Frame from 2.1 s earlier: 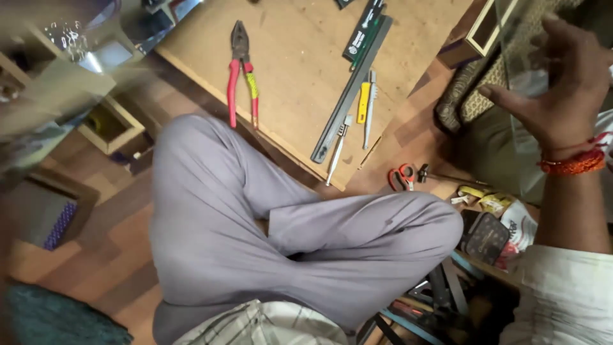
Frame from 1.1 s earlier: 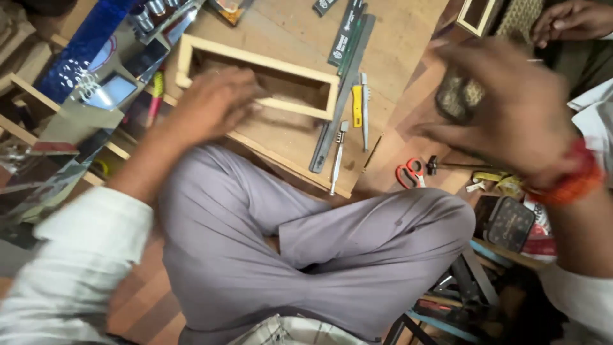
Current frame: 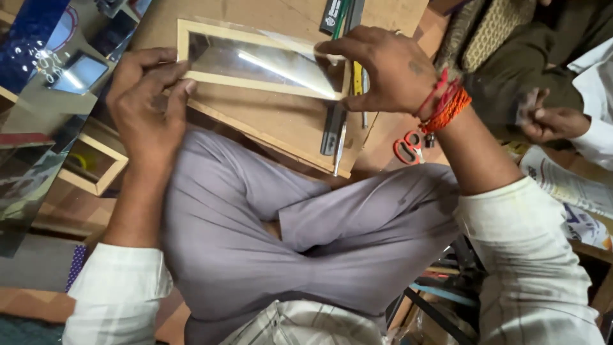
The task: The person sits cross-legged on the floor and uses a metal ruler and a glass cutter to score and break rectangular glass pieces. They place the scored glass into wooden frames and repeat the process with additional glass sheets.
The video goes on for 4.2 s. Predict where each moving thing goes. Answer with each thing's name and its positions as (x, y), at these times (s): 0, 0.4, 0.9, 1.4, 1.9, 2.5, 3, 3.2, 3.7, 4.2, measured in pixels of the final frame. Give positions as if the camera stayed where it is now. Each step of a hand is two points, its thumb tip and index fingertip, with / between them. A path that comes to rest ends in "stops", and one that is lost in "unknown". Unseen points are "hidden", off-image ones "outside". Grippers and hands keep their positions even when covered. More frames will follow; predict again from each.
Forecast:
clear glass sheet: (335, 75) (348, 79) (346, 80) (342, 75) (342, 71) (345, 75) (348, 79) stops
long grey metal ruler: (343, 77) (340, 90) (346, 124) (319, 161) (318, 224) (323, 68) stops
left hand: (186, 85)/(184, 68) (189, 83)/(185, 67) (191, 76)/(183, 62) (187, 76)/(184, 60) (187, 69)/(180, 54) (180, 76)/(178, 58) (175, 75)/(172, 60) (175, 76)/(173, 61) (176, 72)/(172, 54) (205, 82)/(201, 61)
right hand: (346, 103)/(321, 51) (319, 145)/(346, 118) (350, 190)/(354, 172) (299, 214)/(322, 174) (327, 249)/(326, 236) (345, 119)/(359, 101) (336, 106)/(343, 94) (337, 106)/(344, 95) (338, 114)/(346, 97) (311, 100)/(313, 75)

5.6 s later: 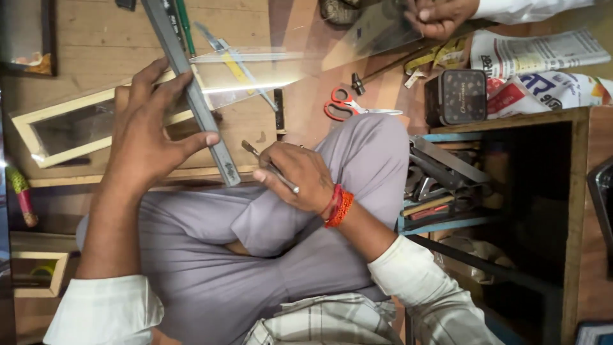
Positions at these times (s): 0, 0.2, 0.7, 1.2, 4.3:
long grey metal ruler: (192, 88) (190, 86) (175, 61) (192, 53) (199, 83)
silver glass cutter: (270, 167) (274, 159) (238, 156) (263, 137) (272, 137)
left hand: (217, 145)/(188, 76) (216, 145)/(187, 78) (201, 120)/(173, 79) (127, 225)/(112, 215) (173, 228)/(139, 215)
right hand: (255, 174)/(264, 162) (264, 167)/(260, 150) (223, 158)/(237, 145) (258, 142)/(266, 126) (252, 134)/(259, 117)

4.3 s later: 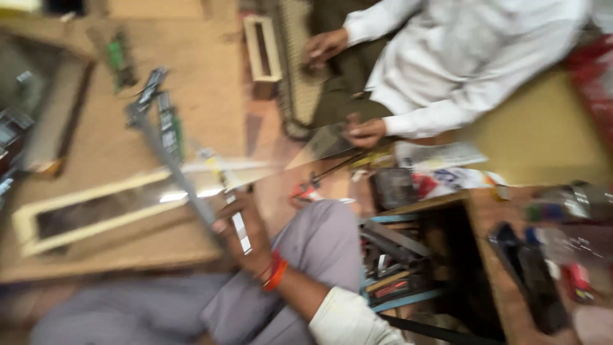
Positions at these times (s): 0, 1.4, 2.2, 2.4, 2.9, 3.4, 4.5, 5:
silver glass cutter: (238, 220) (225, 243) (219, 214) (215, 211) (205, 183) (198, 175) (246, 210) (243, 234)
left hand: (130, 321)/(98, 307) (188, 213)/(173, 172) (193, 226)/(178, 173) (194, 225)/(178, 172) (194, 223)/(177, 172) (195, 224)/(178, 172) (198, 225)/(182, 175) (178, 204)/(144, 178)
right hand: (220, 221)/(226, 207) (204, 263)/(220, 247) (208, 214)/(209, 199) (199, 209)/(204, 200) (187, 177)/(192, 170) (184, 174)/(190, 172) (232, 212)/(235, 207) (219, 246)/(233, 230)

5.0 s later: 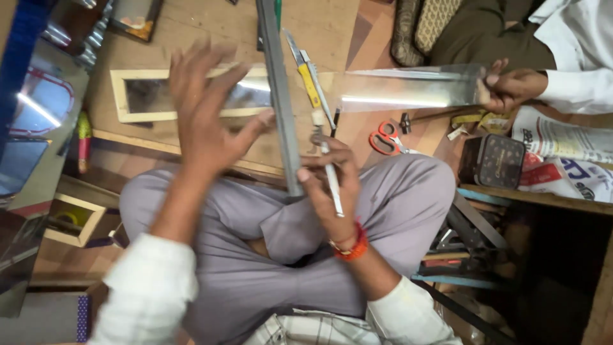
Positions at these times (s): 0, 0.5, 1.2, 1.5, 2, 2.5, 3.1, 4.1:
rectangular wooden box frame: (196, 94) (204, 90) (233, 71) stops
clear glass sheet: (201, 92) (205, 87) (236, 70) stops
long grey metal ruler: (280, 96) (359, 73) (306, 81) (286, 73) (263, 80) (263, 78) (255, 90) (252, 91)
silver glass cutter: (329, 168) (391, 167) (350, 160) (336, 149) (313, 145) (317, 143) (299, 172) (328, 159)
left hand: (270, 112)/(242, 70) (214, 81)/(205, 78) (244, 72)/(243, 61) (234, 65)/(184, 29) (237, 67)/(181, 15) (225, 65)/(171, 7) (265, 105)/(242, 33) (264, 121)/(233, 37)
right hand: (300, 172)/(319, 160) (359, 167)/(387, 160) (324, 168)/(345, 157) (310, 157)/(330, 145) (289, 155)/(306, 143) (290, 156)/(308, 140) (287, 182)/(292, 167) (316, 155)/(315, 144)

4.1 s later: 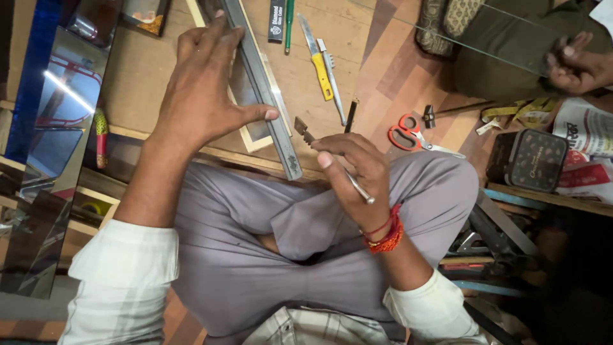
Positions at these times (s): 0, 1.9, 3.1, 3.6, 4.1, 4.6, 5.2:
clear glass sheet: (243, 67) (243, 67) (242, 60) (215, 69) (165, 95) (180, 91) (185, 88)
long grey metal ruler: (262, 84) (264, 78) (302, 143) stops
silver glass cutter: (334, 161) hidden (324, 131) (313, 112) (346, 76) (324, 97) (326, 92)
left hand: (271, 119)/(237, 30) (271, 117)/(234, 26) (268, 107)/(206, 63) (226, 97)/(215, 89) (190, 143)/(130, 101) (186, 133)/(132, 85) (192, 131)/(141, 85)
right hand: (322, 156)/(321, 145) outside (331, 136)/(310, 110) (317, 110)/(314, 85) (364, 64)/(361, 51) (370, 74)/(346, 70) (374, 75)/(348, 69)

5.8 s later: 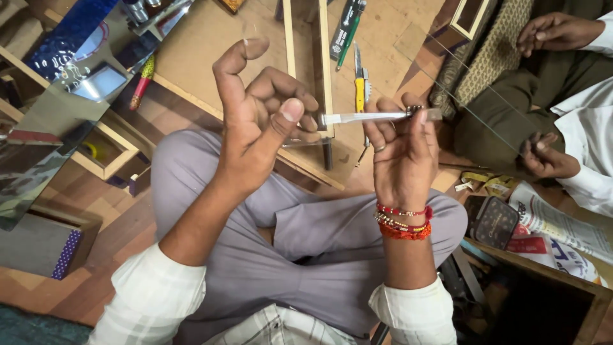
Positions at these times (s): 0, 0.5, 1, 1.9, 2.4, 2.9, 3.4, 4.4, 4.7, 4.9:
clear glass sheet: (284, 67) (282, 69) (281, 69) (278, 71) (262, 71) (96, 115) outside outside outside outside
red-handled pliers: (144, 79) (144, 79) (144, 79) (144, 79) (144, 79) (144, 79) (143, 79) (197, 79) (200, 76) outside
left hand: (298, 104)/(260, 53) (296, 104)/(261, 54) (297, 104)/(262, 55) (296, 103)/(261, 53) (270, 107)/(233, 55) (124, 146)/(59, 102) (1, 174)/outside (19, 149)/outside outside outside
right hand: (426, 115)/(405, 104) (425, 114)/(402, 101) (422, 116)/(401, 103) (423, 118)/(402, 106) (406, 101)/(402, 89) (315, 93)/(318, 77) (158, 88)/(151, 94) (225, 109)/(228, 103) (230, 135)/(231, 113) (180, 63)/(158, 25)

